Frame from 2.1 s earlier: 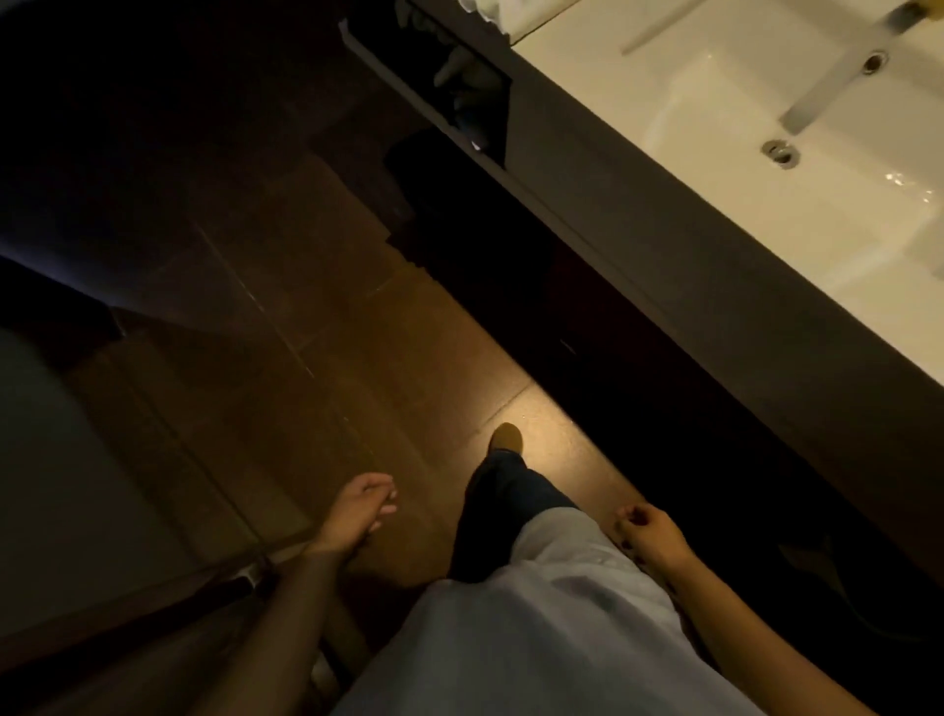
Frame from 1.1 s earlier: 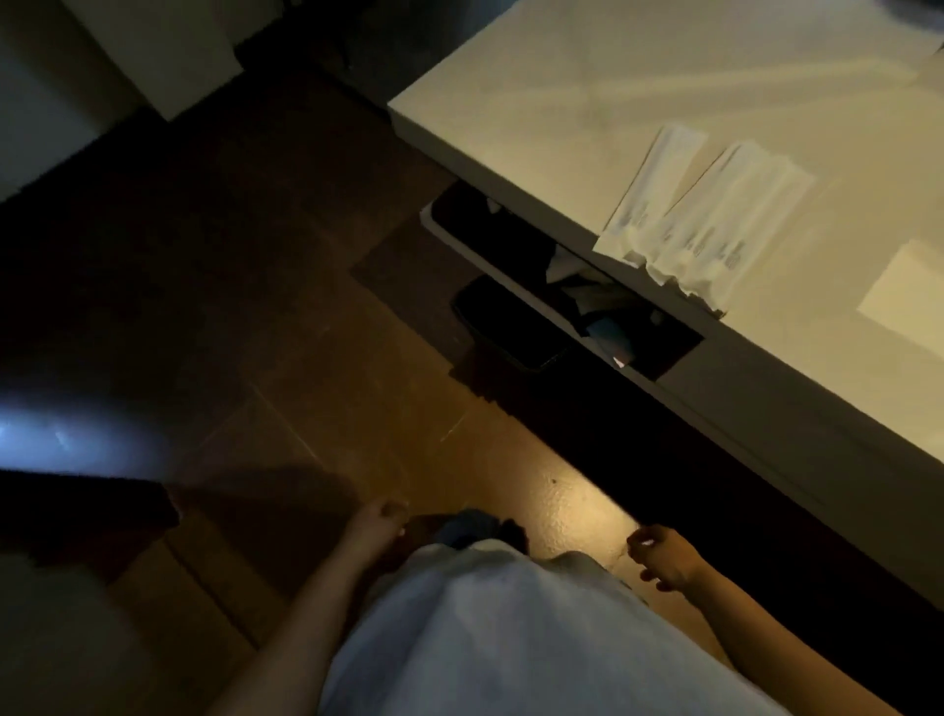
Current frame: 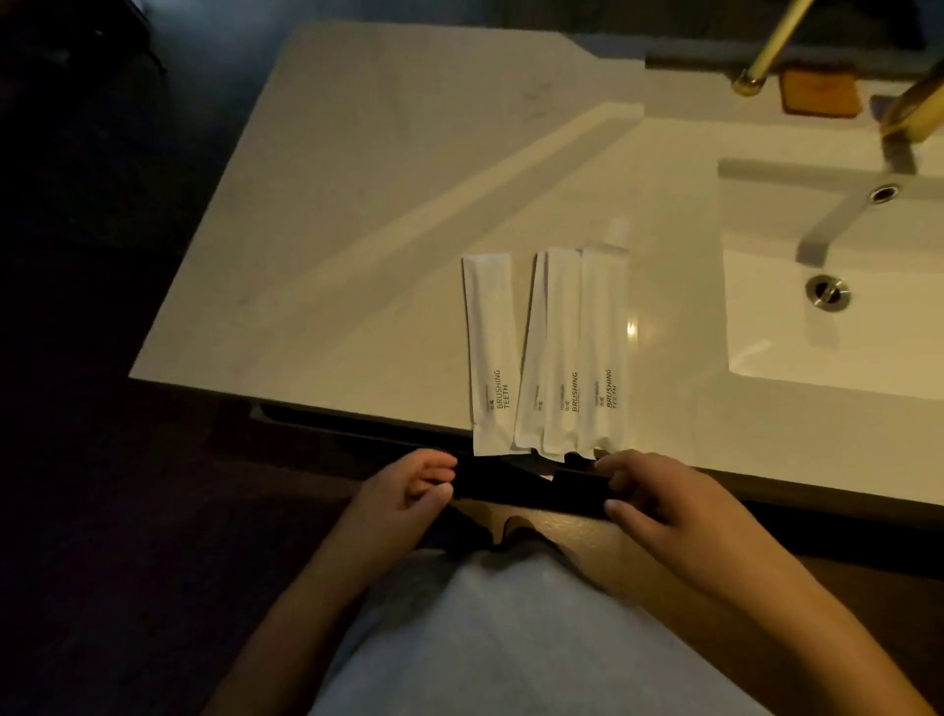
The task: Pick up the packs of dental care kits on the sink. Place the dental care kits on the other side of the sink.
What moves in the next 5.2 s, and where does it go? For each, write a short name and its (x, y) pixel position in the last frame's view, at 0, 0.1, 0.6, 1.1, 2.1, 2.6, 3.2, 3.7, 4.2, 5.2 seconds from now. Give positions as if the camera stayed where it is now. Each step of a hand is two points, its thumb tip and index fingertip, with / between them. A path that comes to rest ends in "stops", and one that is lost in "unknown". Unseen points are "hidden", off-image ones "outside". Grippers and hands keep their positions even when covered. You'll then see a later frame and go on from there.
white dental kit packet: (491, 354) (491, 354) (489, 351) (518, 366) (607, 420) (627, 610) outside outside outside outside
white dental kit packet: (533, 354) (533, 354) (537, 354) (534, 363) (606, 410) (630, 599) (684, 711) outside outside outside
white dental kit packet: (562, 351) (562, 351) (559, 350) (551, 359) (667, 446) outside outside outside outside outside
white dental kit packet: (605, 351) (605, 351) (596, 351) (576, 361) (650, 444) outside outside outside outside outside
left hand: (455, 481)/(465, 461) (468, 425)/(479, 403) (503, 331)/(468, 320) (559, 370)/(531, 330) (587, 429)/(599, 434) (617, 611)/(628, 614) outside outside outside outside
right hand: (599, 504)/(584, 461) (611, 455)/(601, 408) (539, 357)/(592, 324) (559, 361)/(579, 348) (650, 460)/(656, 450) outside outside outside outside outside

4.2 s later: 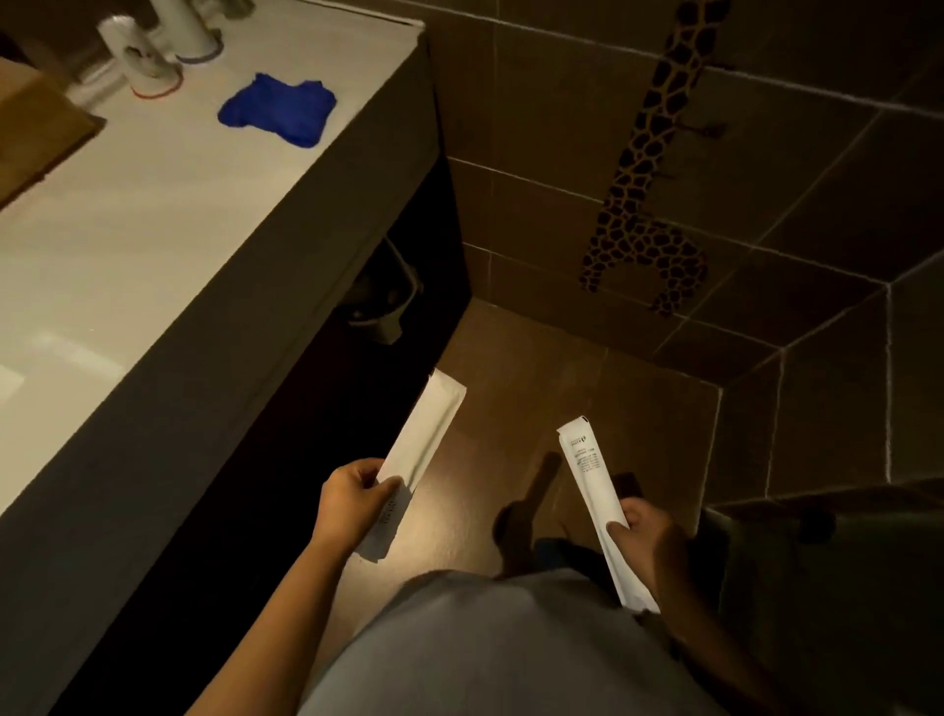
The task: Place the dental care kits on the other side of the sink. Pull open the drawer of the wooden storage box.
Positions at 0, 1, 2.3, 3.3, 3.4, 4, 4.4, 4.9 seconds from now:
white dental kit packet: (411, 469) (333, 308) (174, 149) (194, 124) (198, 127) (178, 135) stops
white dental kit packet: (409, 464) (324, 296) (153, 129) (173, 110) (177, 113) (159, 123) stops
white dental kit packet: (608, 512) (473, 272) (216, 123) (226, 111) (223, 105) (220, 116) stops
white dental kit packet: (602, 517) (470, 278) (221, 123) (232, 109) (228, 102) (220, 117) stops
left hand: (396, 477)/(393, 482) (315, 306)/(317, 302) (144, 112)/(151, 119) (250, 120)/(197, 100) (254, 132)/(201, 106) (203, 141)/(175, 109) outside outside
right hand: (608, 524)/(610, 515) (481, 267)/(479, 266) (202, 103)/(201, 102) (237, 121)/(204, 102) (232, 116)/(204, 98) (206, 134)/(186, 105) (76, 114)/(80, 110) outside

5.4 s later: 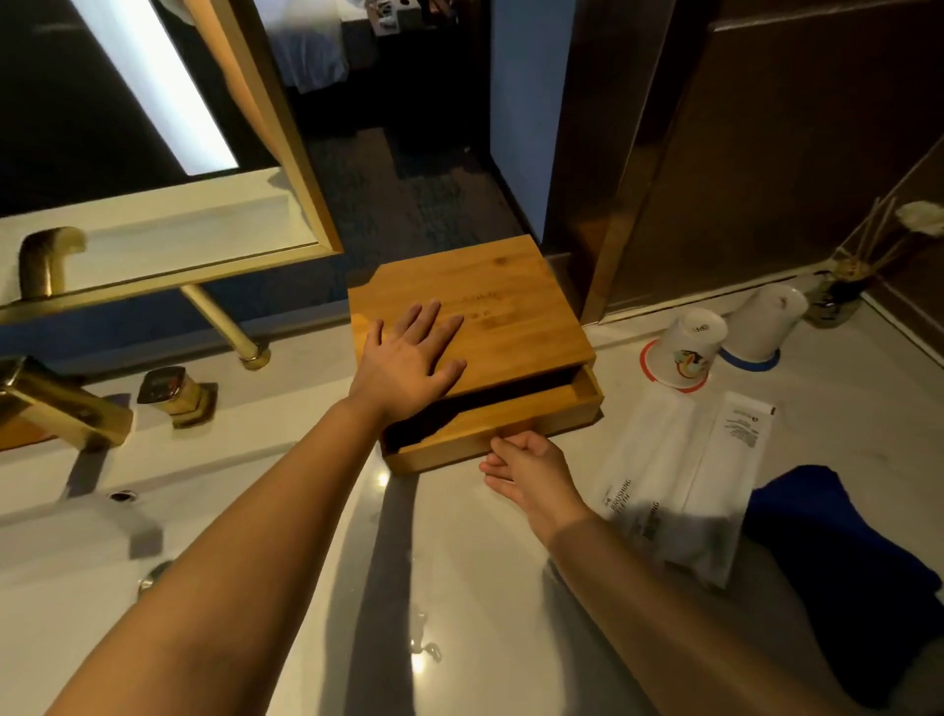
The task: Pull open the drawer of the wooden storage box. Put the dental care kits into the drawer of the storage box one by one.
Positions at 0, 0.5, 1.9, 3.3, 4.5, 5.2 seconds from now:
white dental kit packet: (721, 484) (721, 484) (729, 458) (497, 445) (485, 397) (489, 400)
wooden drawer with metal knob: (494, 435) (527, 531) stops
right hand: (491, 443)/(491, 449) (523, 539)/(522, 546) (737, 473)/(739, 467) (471, 484)/(485, 429) (450, 435)/(467, 397) (657, 547)/(643, 487)

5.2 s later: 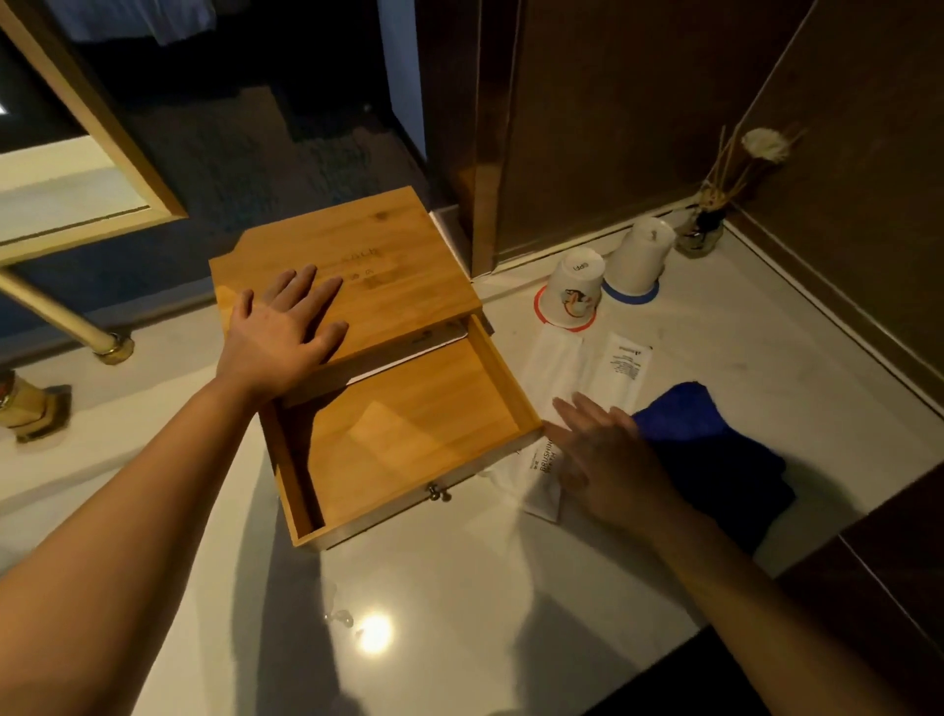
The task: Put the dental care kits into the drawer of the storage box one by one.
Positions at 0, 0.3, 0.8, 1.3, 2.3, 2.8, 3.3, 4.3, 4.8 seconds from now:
white dental kit packet: (555, 418) (570, 423) (586, 424) (614, 417) (666, 396) (449, 402) (390, 418) (388, 392) (389, 389)
right hand: (556, 478)/(540, 426) (528, 517)/(545, 426) (580, 479)/(576, 451) (610, 461)/(618, 426) (754, 434)/(785, 438) (541, 374)/(565, 351) (452, 386)/(466, 348) (365, 434)/(375, 388) (628, 422)/(603, 378)

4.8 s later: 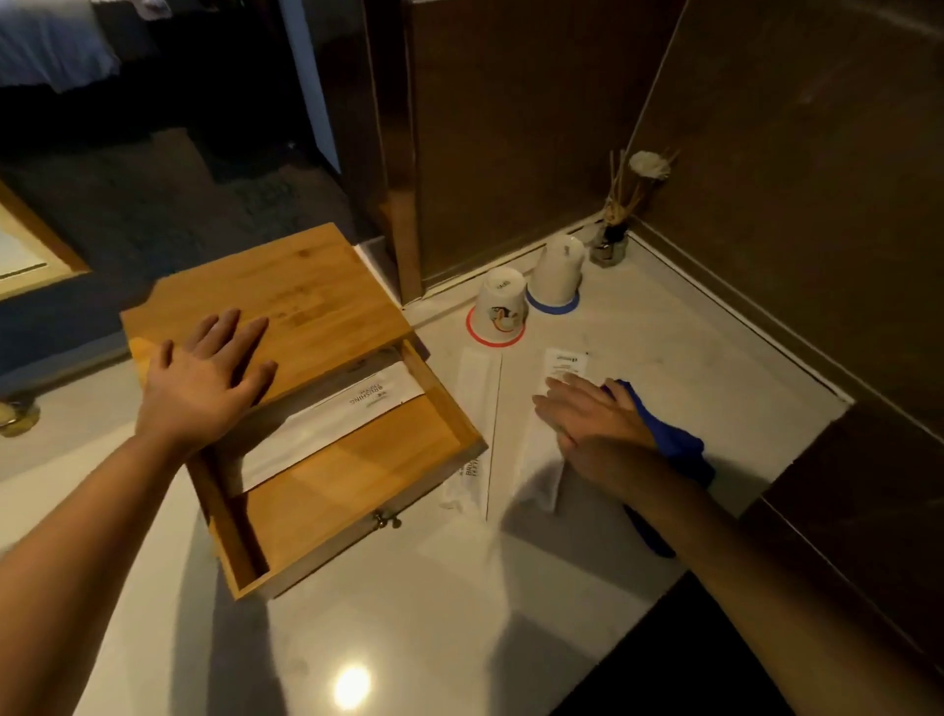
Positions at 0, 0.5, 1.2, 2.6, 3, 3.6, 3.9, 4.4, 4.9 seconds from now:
white dental kit packet: (549, 428) (550, 435) (482, 391) (350, 486) (342, 501) (347, 487) (344, 467) stops
right hand: (561, 425)/(534, 386) (572, 465)/(554, 452) (496, 343)/(527, 271) (368, 448)/(381, 462) (346, 509)/(348, 473) (297, 530)/(341, 476) (318, 504)/(335, 450) (466, 419)/(465, 421) (497, 435)/(464, 414)

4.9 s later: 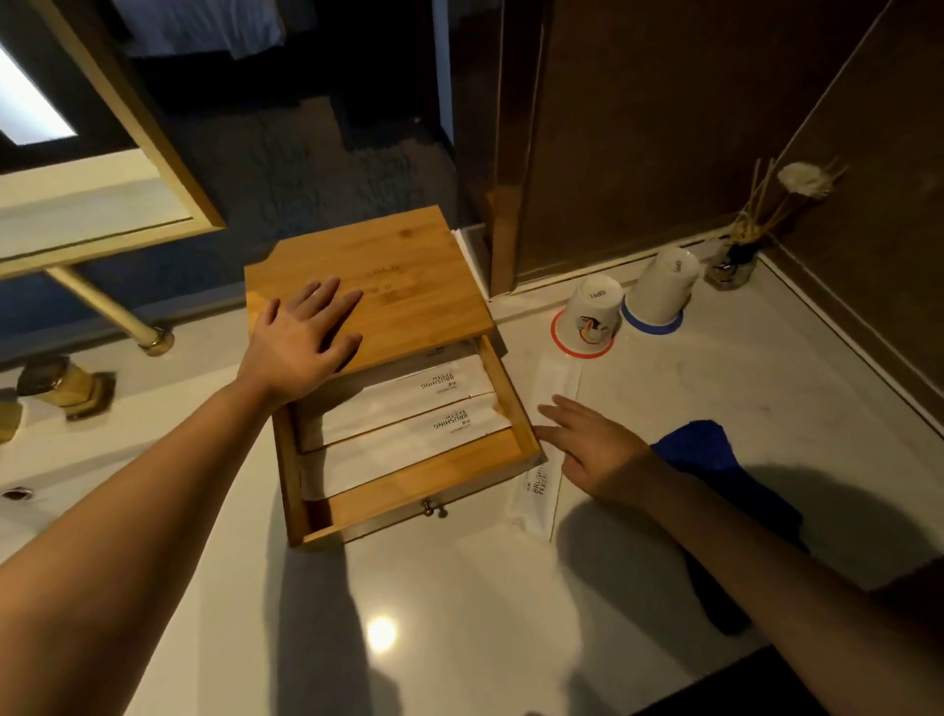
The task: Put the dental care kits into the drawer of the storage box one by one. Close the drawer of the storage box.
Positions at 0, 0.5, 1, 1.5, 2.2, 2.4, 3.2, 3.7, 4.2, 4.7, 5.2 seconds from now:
white dental kit packet: (546, 446) (558, 463) (591, 488) (606, 394) (374, 383) (388, 436) (392, 477) (401, 481) (410, 477) stops
right hand: (559, 450)/(530, 420) (550, 528)/(568, 482) (605, 485)/(607, 494) (624, 419)/(624, 410) (434, 410)/(430, 405) (446, 458)/(424, 442) (383, 492)/(370, 458) (381, 493)/(397, 489) (361, 505)/(376, 499) (444, 542)/(440, 550) (414, 507)/(407, 525)

